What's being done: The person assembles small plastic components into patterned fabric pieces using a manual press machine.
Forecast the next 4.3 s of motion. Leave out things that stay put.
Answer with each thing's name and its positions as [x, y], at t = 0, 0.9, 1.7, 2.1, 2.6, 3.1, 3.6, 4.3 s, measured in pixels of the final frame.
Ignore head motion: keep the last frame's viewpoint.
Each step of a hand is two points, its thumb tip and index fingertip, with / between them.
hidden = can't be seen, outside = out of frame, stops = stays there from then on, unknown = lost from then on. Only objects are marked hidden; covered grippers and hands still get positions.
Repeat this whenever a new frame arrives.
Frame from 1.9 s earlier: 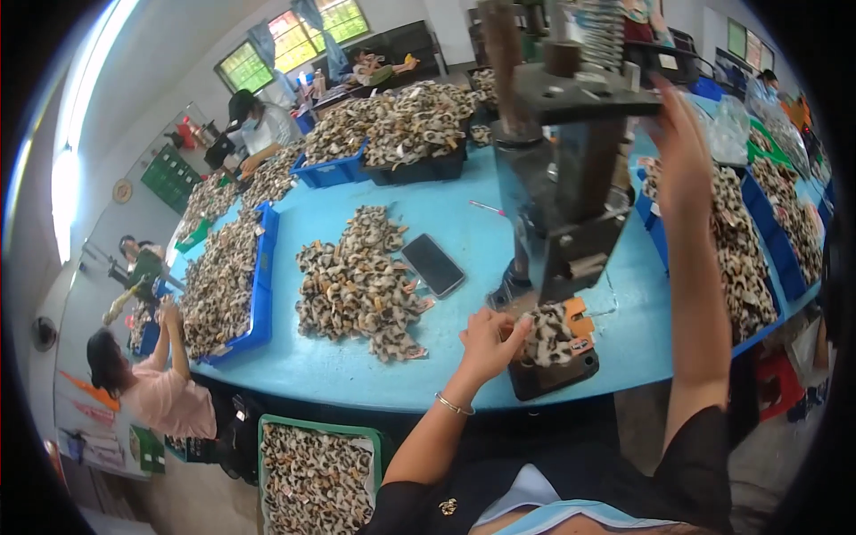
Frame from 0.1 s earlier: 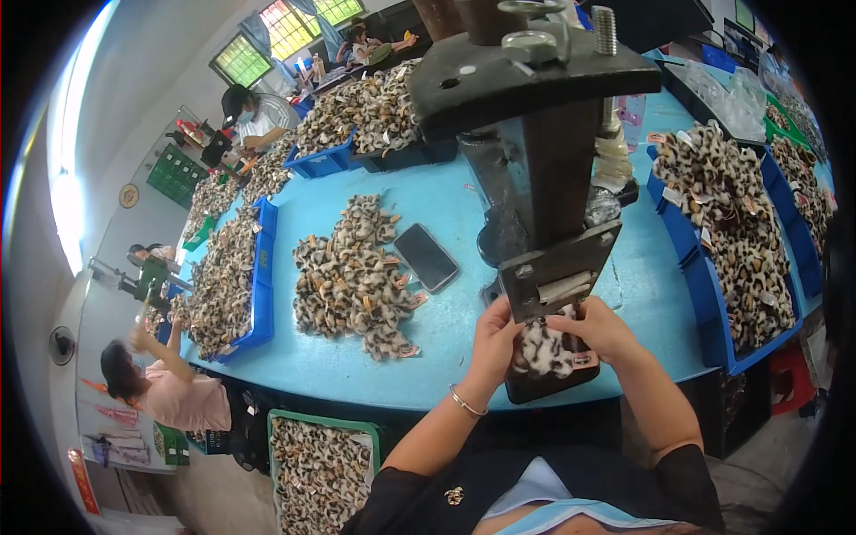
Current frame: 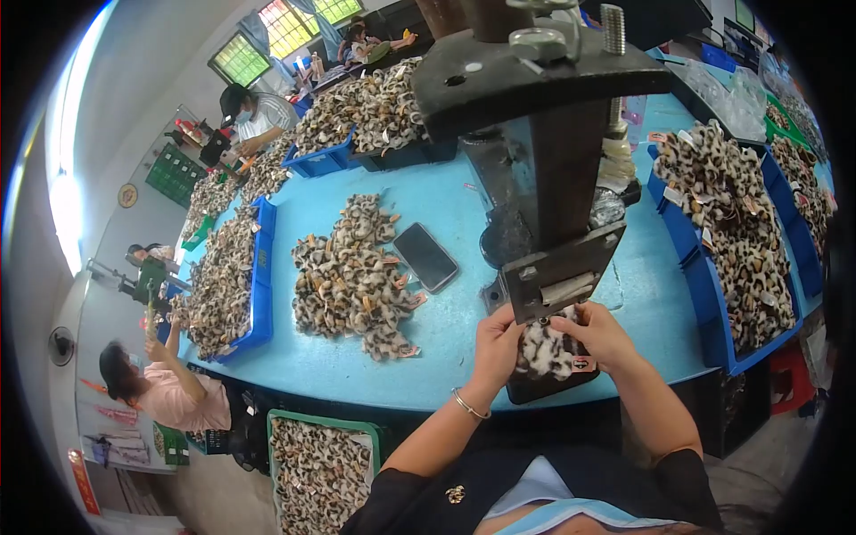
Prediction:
leopard-print fabric piece: [548, 348] [557, 332] [544, 337] [561, 388] [569, 359] [564, 337] [562, 336] [559, 344]
cloth-wrapped press lever: [615, 154] [706, 267] [611, 144] stops
left hand: [526, 324]/[534, 311] [548, 335]/[538, 314] [526, 319]/[533, 324] [543, 370]/[549, 364] [550, 344]/[548, 343] [556, 338]/[548, 338] [538, 311]/[535, 306] [542, 331]/[540, 326]

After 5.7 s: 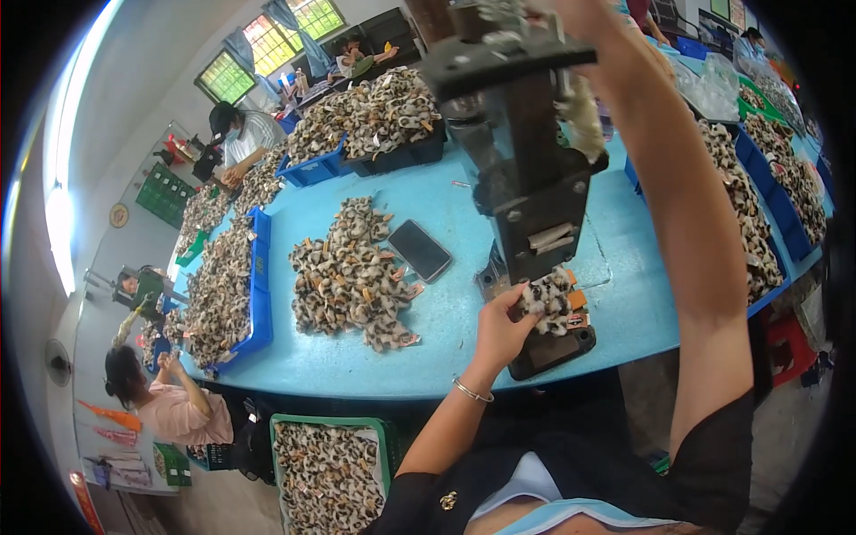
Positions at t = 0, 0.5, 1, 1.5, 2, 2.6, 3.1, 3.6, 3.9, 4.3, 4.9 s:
leopard-print fabric piece: [551, 302] [567, 300] [559, 319] [369, 316] [373, 315] hidden hidden hidden hidden hidden hidden
leopard-print fabric piece: hidden hidden hidden hidden hidden hidden [703, 148] [644, 337] [561, 397] [550, 380] [562, 355]
cloth-wrapped press lever: [579, 107] [609, 97] hidden hidden hidden [579, 72] stops
left hand: [552, 313]/[542, 287] [553, 316]/[535, 282] [543, 337]/[532, 307] [388, 328]/[352, 313] [389, 331]/[350, 313] [361, 325]/[332, 320] [459, 327]/[441, 310] [614, 344]/[616, 320] [548, 370]/[557, 370] [536, 351]/[542, 346] [541, 338]/[547, 336]
right hand: outside outside [569, 320]/[565, 296] [639, 294]/[652, 269] [629, 303]/[647, 278] [723, 239]/[724, 236] [717, 163]/[721, 150] [634, 371]/[637, 341] [589, 369]/[571, 362] [577, 340]/[562, 342] [571, 325]/[568, 332]

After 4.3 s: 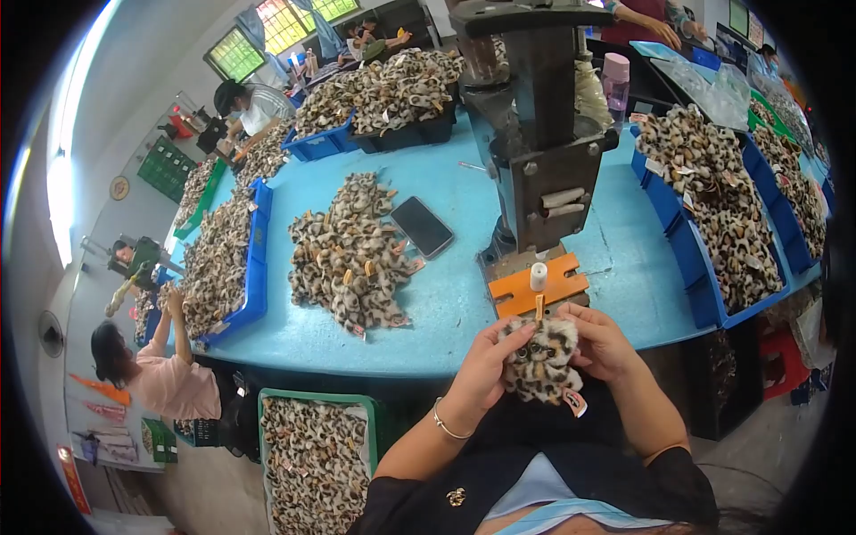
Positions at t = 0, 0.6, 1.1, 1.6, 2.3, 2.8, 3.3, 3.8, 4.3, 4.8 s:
leopard-print fabric piece: [540, 360] [553, 335] [542, 302] [540, 307] [542, 292] [543, 291] [540, 297] [536, 295] [544, 295] [540, 327]
cloth-wrapped press lever: [590, 91] [590, 91] [590, 91] [590, 91] [590, 91] [590, 91] [663, 170] [602, 96] [588, 100] [588, 100]
left hand: [527, 329]/[533, 324] [532, 316]/[538, 315] [517, 280]/[526, 279] [548, 289]/[536, 262] [547, 287]/[536, 272] [549, 287]/[535, 271] [547, 285]/[536, 266] [515, 277]/[504, 289] [532, 293]/[522, 290] [527, 342]/[530, 321]
right hand: [568, 319]/[554, 321] [563, 304]/[559, 312] [552, 276]/[538, 256] [552, 270]/[545, 256] [563, 222]/[566, 221] [590, 220]/[601, 212] [723, 148]/[696, 146] [643, 60]/[618, 47] [552, 296]/[559, 286] [561, 338]/[552, 324]

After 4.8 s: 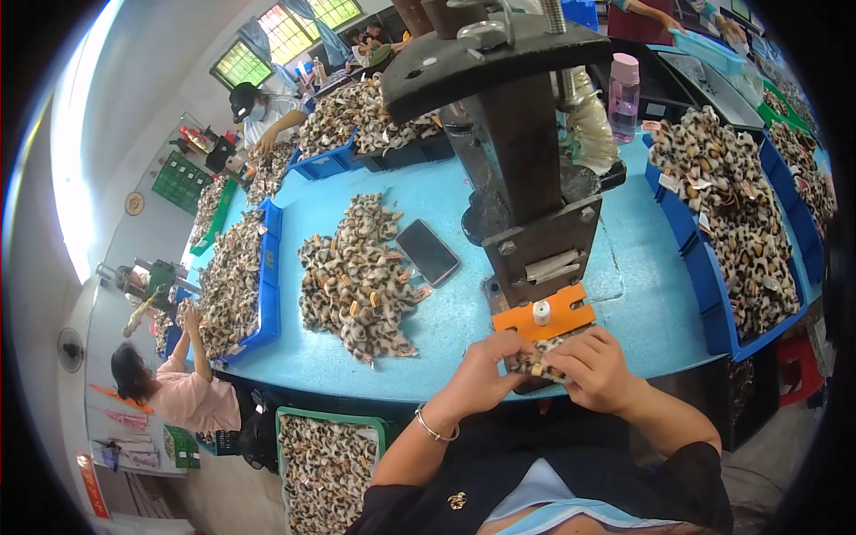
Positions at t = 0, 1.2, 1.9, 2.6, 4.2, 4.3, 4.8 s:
leopard-print fabric piece: [542, 361] [547, 325] [549, 317] [547, 328] [550, 345] [540, 332] [554, 332]
cloth-wrapped press lever: [588, 123] [588, 123] [684, 242] [588, 125] stops
left hand: [529, 375]/[533, 355] [550, 321]/[541, 310] [548, 317]/[536, 299] [523, 306]/[529, 310] [542, 338]/[537, 336] [534, 323]/[526, 314] [530, 309]/[535, 308]
right hand: [563, 373]/[553, 361] [539, 307]/[535, 289] [783, 216]/[754, 155] [548, 303]/[553, 303] [562, 344]/[569, 327] [552, 321]/[557, 302] [554, 308]/[555, 293]

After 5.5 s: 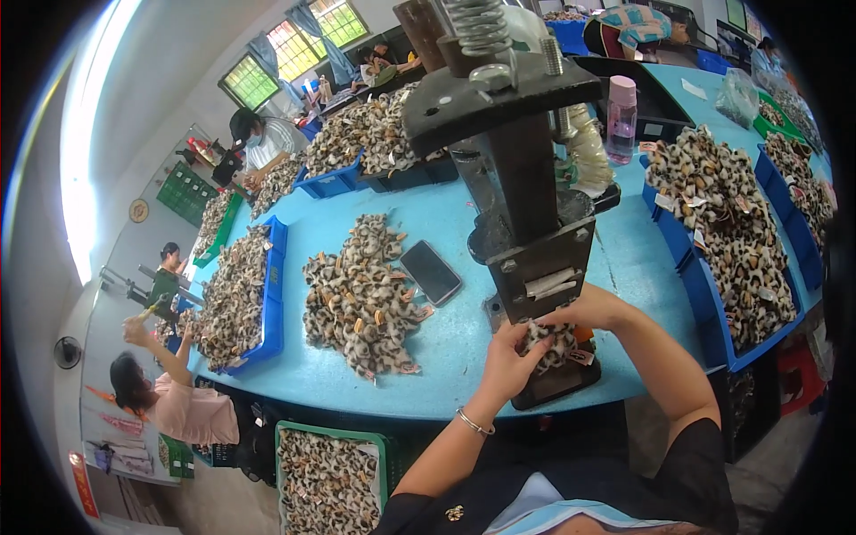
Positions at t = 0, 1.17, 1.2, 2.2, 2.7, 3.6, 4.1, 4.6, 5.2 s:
leopard-print fabric piece: [552, 344] [560, 343] [560, 342] [561, 335] [395, 303] hidden hidden hidden hidden
leopard-print fabric piece: hidden hidden hidden hidden hidden [730, 247] [552, 395] [538, 399] [547, 356]
cloth-wrapped press lever: [583, 147] [583, 147] [583, 147] [640, 163] [590, 150] stops
left hand: [551, 341]/[545, 324] [549, 339]/[544, 318] [549, 339]/[544, 318] [560, 342]/[537, 300] [394, 324]/[389, 300] [498, 356]/[483, 337] [542, 367]/[550, 360] [535, 361]/[541, 365] [526, 343]/[539, 333]
right hand: [544, 326]/[531, 305] [542, 322]/[534, 293] [542, 323]/[534, 293] [698, 86]/[667, 57] [625, 290]/[631, 273] [744, 246]/[743, 250] [582, 350]/[571, 357] [560, 362]/[552, 369] [555, 340]/[553, 343]

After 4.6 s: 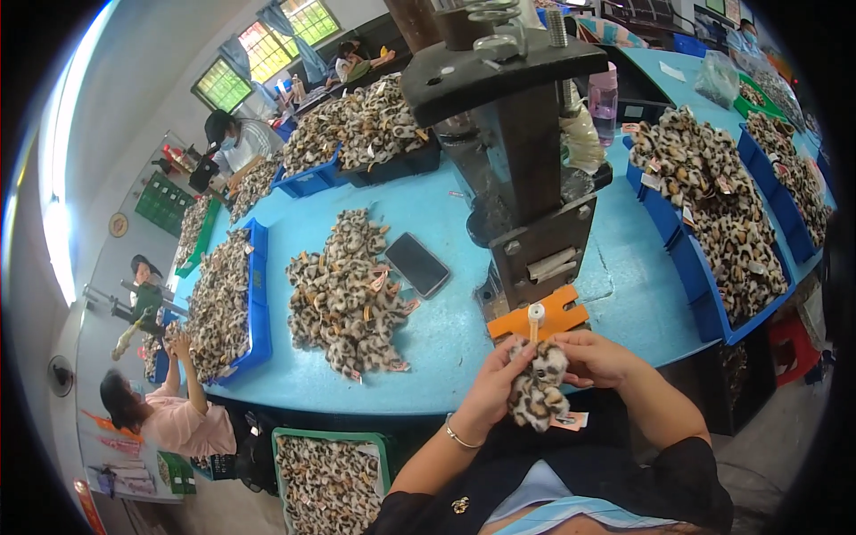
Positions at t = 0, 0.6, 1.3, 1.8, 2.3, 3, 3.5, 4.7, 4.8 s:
leopard-print fabric piece: [538, 385] [543, 341] [536, 342] [543, 335] [544, 326] [541, 323] [539, 332] [539, 333] [548, 337]
cloth-wrapped press lever: [579, 134] [579, 134] [579, 134] [579, 134] [579, 134] [631, 141] [583, 136] stops
left hand: [531, 346]/[537, 350] [521, 329]/[532, 319] [521, 314]/[518, 301] [546, 324]/[537, 300] [547, 321]/[534, 306] [543, 320]/[521, 296] [517, 310]/[519, 314] [525, 317]/[521, 303] [523, 313]/[524, 301]
right hand: [556, 346]/[549, 354] [550, 324]/[547, 327] [552, 312]/[551, 304] [533, 308]/[533, 298] [588, 240]/[597, 216] [690, 44]/[643, 46] [545, 300]/[545, 301] [543, 324]/[549, 301] [543, 314]/[546, 298]

